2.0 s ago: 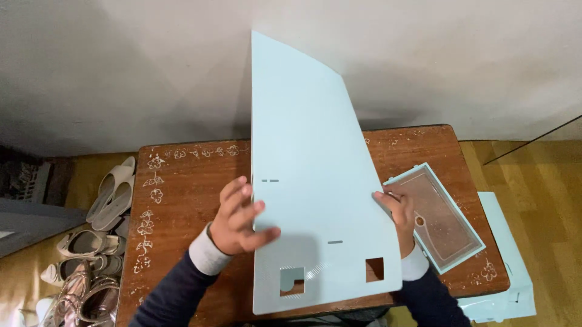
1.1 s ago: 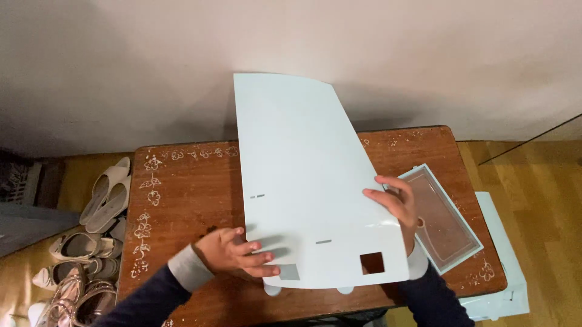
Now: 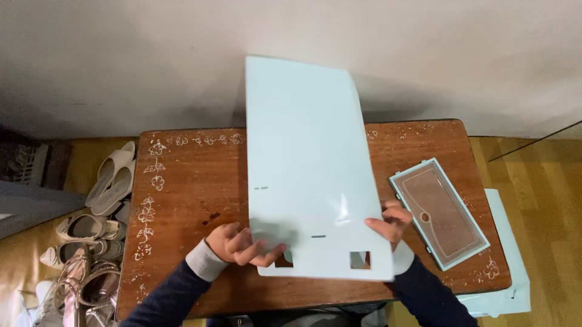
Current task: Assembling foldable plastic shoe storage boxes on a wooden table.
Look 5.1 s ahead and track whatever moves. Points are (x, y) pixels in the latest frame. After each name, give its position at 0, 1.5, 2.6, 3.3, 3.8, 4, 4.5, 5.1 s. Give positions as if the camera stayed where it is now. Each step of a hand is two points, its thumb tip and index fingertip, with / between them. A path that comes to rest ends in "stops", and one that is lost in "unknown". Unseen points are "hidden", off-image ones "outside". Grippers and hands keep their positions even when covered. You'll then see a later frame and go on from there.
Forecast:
light blue foldable plastic box body: (314, 173) (323, 167) (345, 178) stops
left hand: (276, 242)/(283, 249) (288, 260)/(293, 242) (281, 238)/(316, 239) (273, 253)/(302, 236) (287, 264)/(303, 233) (276, 258)/(302, 231) (284, 264)/(294, 226) (282, 262)/(287, 219)
right hand: (363, 227)/(372, 223) (373, 259)/(381, 237) (420, 251)/(438, 245) (406, 244)/(426, 245) (405, 252)/(429, 246) (400, 247)/(426, 245) (406, 265)/(431, 245) (386, 274)/(419, 244)

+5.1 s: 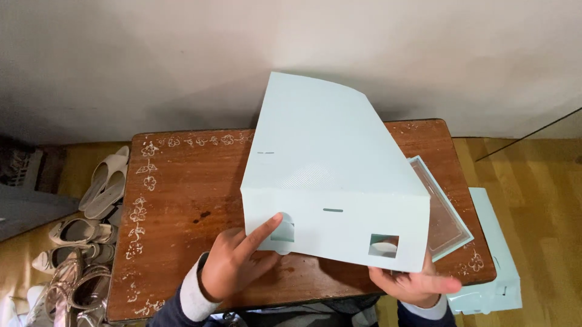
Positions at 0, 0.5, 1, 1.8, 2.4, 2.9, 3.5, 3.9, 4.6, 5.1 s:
light blue foldable plastic box body: (329, 173) (327, 167) (329, 165) (328, 160) (334, 160) (340, 176) (331, 174) (322, 154) (323, 146) (318, 144)
left hand: (273, 255)/(276, 212) (278, 241)/(275, 207) (279, 236)/(280, 205) (283, 226)/(286, 203) (286, 217)/(286, 223) (286, 236)/(292, 235) (275, 241)/(286, 240) (274, 214)/(272, 223) (284, 219)/(294, 222) (293, 234)/(290, 216)
right hand: (374, 266)/(403, 236) (381, 242)/(427, 222) (382, 236)/(442, 211) (390, 210)/(406, 203) (402, 213)/(400, 218) (408, 233)/(411, 241) (406, 222)/(407, 231) (394, 208)/(392, 203) (387, 193)/(380, 189) (379, 182)/(375, 185)

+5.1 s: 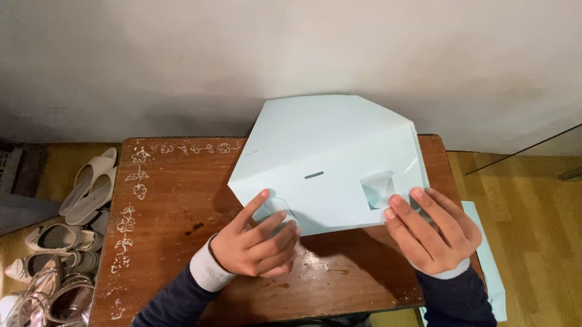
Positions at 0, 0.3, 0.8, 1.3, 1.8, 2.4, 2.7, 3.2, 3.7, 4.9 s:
light blue foldable plastic box body: (327, 162) (323, 159) (319, 159) (279, 213) (279, 211) (283, 193) (325, 184) (316, 185) (324, 194) (271, 183)
left hand: (297, 253)/(295, 235) (309, 244)/(308, 221) (307, 224)/(322, 191) (220, 295)/(195, 233) (205, 248)/(158, 197) (216, 163)/(235, 126) (376, 159)/(371, 143) (371, 172)/(369, 150) (372, 169)/(377, 140) (270, 271)/(256, 252)
right hand: (389, 205)/(386, 209) (378, 200)/(383, 204) (396, 220)/(418, 179) (367, 280)/(361, 256) (393, 238)/(385, 217) (330, 301)/(330, 292) (330, 283)/(332, 261) (324, 271)/(326, 262) (356, 278)/(350, 272) (436, 233)/(466, 217)

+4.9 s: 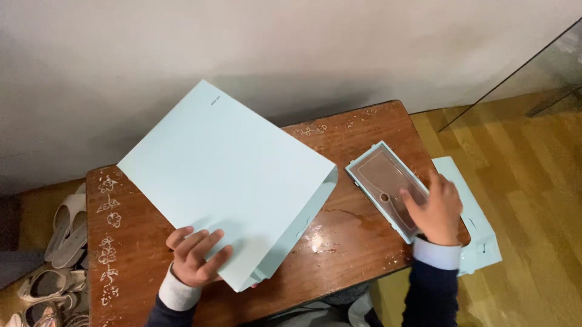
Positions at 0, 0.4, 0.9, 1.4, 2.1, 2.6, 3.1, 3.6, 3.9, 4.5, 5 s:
light blue foldable plastic box body: (229, 182) (224, 187) (230, 194) (236, 193) (246, 244) (236, 246) (229, 216) (201, 237) (215, 202) (195, 196) (197, 196)
clear door panel with light blue frame: (393, 192) (394, 192) (397, 194) (438, 190) (439, 205) (422, 217) (429, 221) (417, 217) (368, 197) (338, 179) (330, 193)
left hand: (247, 267)/(227, 251) (231, 281)/(189, 250) (180, 278)/(150, 262) (258, 285)/(214, 261) unknown
right hand: (406, 192)/(430, 170) (412, 206)/(443, 187) (427, 201)/(442, 201) (412, 220)/(398, 210) (374, 200)/(376, 204) (359, 210)/(358, 211) (367, 214)/(365, 212) (368, 202)/(356, 207) (354, 208)/(337, 206) (352, 212)/(349, 197) (337, 219)/(322, 211)

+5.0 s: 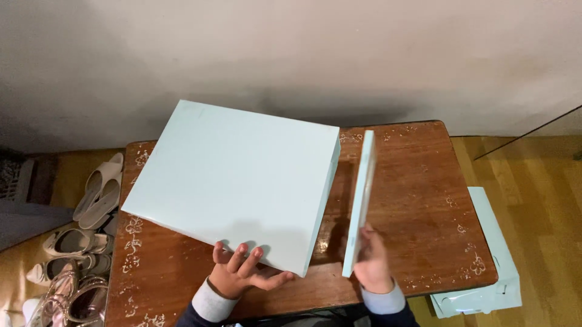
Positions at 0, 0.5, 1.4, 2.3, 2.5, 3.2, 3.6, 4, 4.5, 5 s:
light blue foldable plastic box body: (236, 183) (235, 187) (232, 202) (330, 214) (345, 217) (326, 214) (314, 192) (308, 194) (310, 191) (316, 184)
clear door panel with light blue frame: (361, 202) (328, 226) (306, 248) (351, 154) (360, 171) (380, 179) (405, 159) (402, 159) (402, 163) (378, 189)
left hand: (295, 280)/(287, 273) (281, 272)/(285, 282) (266, 315)/(239, 282) (262, 235)/(260, 122) (292, 284)/(289, 154) (308, 306)/(228, 193) (314, 283)/(225, 168) (312, 287)/(230, 161) (305, 291)/(226, 163) (304, 275)/(264, 198)
right hand: (366, 229)/(352, 218) (315, 251)/(312, 228) (331, 269)/(329, 277) (459, 146)/(433, 143) (478, 165)/(454, 171) (484, 152)/(471, 165) (530, 137)/(511, 153) (532, 112)/(518, 136) (523, 122)/(515, 142) (523, 162)/(509, 168)

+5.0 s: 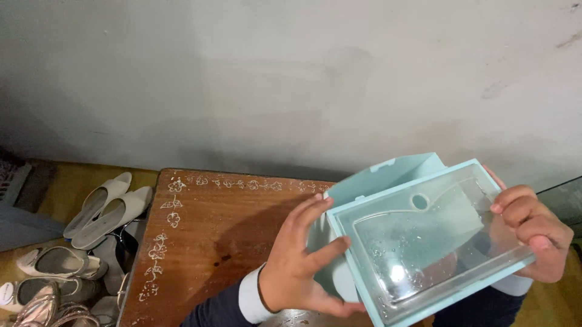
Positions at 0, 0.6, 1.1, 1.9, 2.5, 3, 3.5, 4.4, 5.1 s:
light blue foldable plastic box body: (387, 232) (382, 222) (387, 228) (389, 236) (395, 239) (391, 239) (379, 237) (364, 231) (365, 236)
clear door panel with light blue frame: (427, 243) (428, 252) (428, 254) (440, 234) (424, 249) (422, 254) (433, 239) (436, 250) (432, 235)
left hand: (360, 312)/(348, 236) (358, 300)/(357, 292) (356, 301)/(339, 288) (353, 310)/(332, 199) (356, 310)/(334, 200) (356, 307)/(333, 201) (360, 316)/(335, 213) stops
right hand: (536, 240)/(519, 242) (527, 249)/(514, 249) (529, 256)/(515, 254) (576, 244)/(540, 245) (481, 299)/(461, 253) (457, 309)/(400, 210) (492, 292)/(401, 208) (498, 302)/(415, 224) (489, 290)/(410, 214)

